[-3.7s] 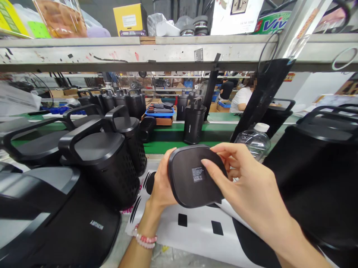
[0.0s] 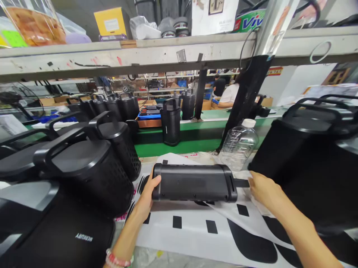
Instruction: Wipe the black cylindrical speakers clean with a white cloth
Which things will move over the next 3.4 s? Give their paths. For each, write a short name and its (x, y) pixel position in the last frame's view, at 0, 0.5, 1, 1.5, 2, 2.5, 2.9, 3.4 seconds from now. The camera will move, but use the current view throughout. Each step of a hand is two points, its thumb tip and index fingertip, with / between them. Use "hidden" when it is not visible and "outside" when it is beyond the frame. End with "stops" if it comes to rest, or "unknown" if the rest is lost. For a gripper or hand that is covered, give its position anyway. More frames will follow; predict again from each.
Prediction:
black cylindrical speaker with handle: (195, 183) (194, 184) (197, 181) (198, 185) (197, 187) (193, 191) (198, 196) (201, 198)
white cloth: (255, 192) (231, 157) (178, 178) (200, 228) (275, 188) (239, 173) (220, 185) (242, 174)
left hand: (159, 173)/(162, 170) (150, 170)/(160, 166) (154, 184)/(159, 171) (157, 177)/(162, 166) (162, 179)/(163, 168) (165, 188)/(164, 174) (168, 205)/(166, 181) (173, 218)/(166, 185)
right hand: (249, 178)/(245, 181) (232, 172)/(230, 164) (165, 193)/(156, 182) (206, 219)/(200, 224) (259, 186)/(256, 174) (228, 178)/(223, 165) (201, 199)/(196, 177) (244, 175)/(234, 167)

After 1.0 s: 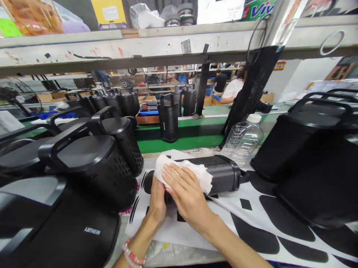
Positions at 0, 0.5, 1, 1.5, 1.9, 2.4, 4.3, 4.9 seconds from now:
black cylindrical speaker with handle: (200, 176) (202, 180) (200, 183) (197, 186) (202, 192) (205, 193) (204, 188) (202, 201)
white cloth: (185, 173) (207, 222) (283, 183) (246, 168) (226, 180) (247, 169) (186, 200) (240, 174)
left hand: (158, 180)/(162, 167) (161, 173)/(165, 162) (166, 175)/(166, 164) (169, 184)/(167, 170) (173, 200)/(169, 177) (179, 212)/(171, 180) (178, 225)/(153, 185) (182, 235)/(160, 188)
right hand: (171, 188)/(161, 177) (211, 213)/(204, 218) (264, 181)/(261, 169) (233, 174)/(227, 160) (206, 194)/(200, 173) (248, 170)/(237, 163) (179, 220)/(168, 198) (232, 191)/(230, 170)

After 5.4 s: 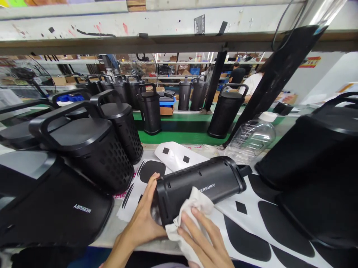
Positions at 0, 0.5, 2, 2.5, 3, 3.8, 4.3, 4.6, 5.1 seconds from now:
black cylindrical speaker with handle: (199, 190) (199, 191) (195, 188) (193, 190) (192, 194) (190, 201) (192, 203) (193, 206) (220, 161)
white cloth: (191, 222) hidden (184, 187) (182, 183) (179, 179) (209, 191) (247, 161) (261, 171) (234, 95)
left hand: (169, 218)/(154, 179) (173, 225)/(152, 178) (161, 209)/(147, 174) (161, 219)/(146, 172) unknown

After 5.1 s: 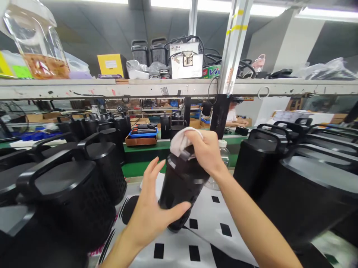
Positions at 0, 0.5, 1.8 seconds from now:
black cylindrical speaker with handle: (182, 186) (170, 173) (180, 177)
white cloth: (183, 140) (197, 157) (210, 152)
left hand: (181, 199)/(160, 162) (175, 173)/(161, 144) (188, 175)/(170, 146)
right hand: (183, 132)/(184, 148) (194, 139)/(200, 148) (208, 140)/(206, 152)

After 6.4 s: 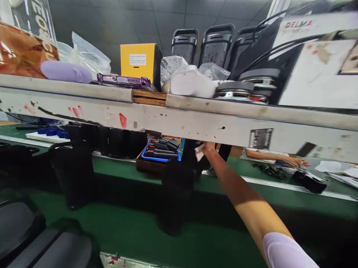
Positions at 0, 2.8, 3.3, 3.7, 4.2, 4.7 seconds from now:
black cylindrical speaker with handle: (193, 155) (187, 148) stops

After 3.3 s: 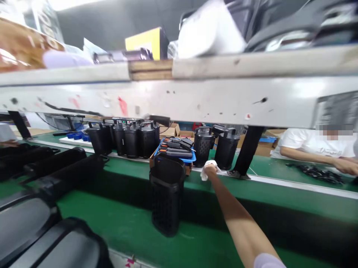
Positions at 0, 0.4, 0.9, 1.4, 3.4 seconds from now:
black cylindrical speaker with handle: (167, 195) (167, 195) (167, 195) (167, 195) (147, 198)

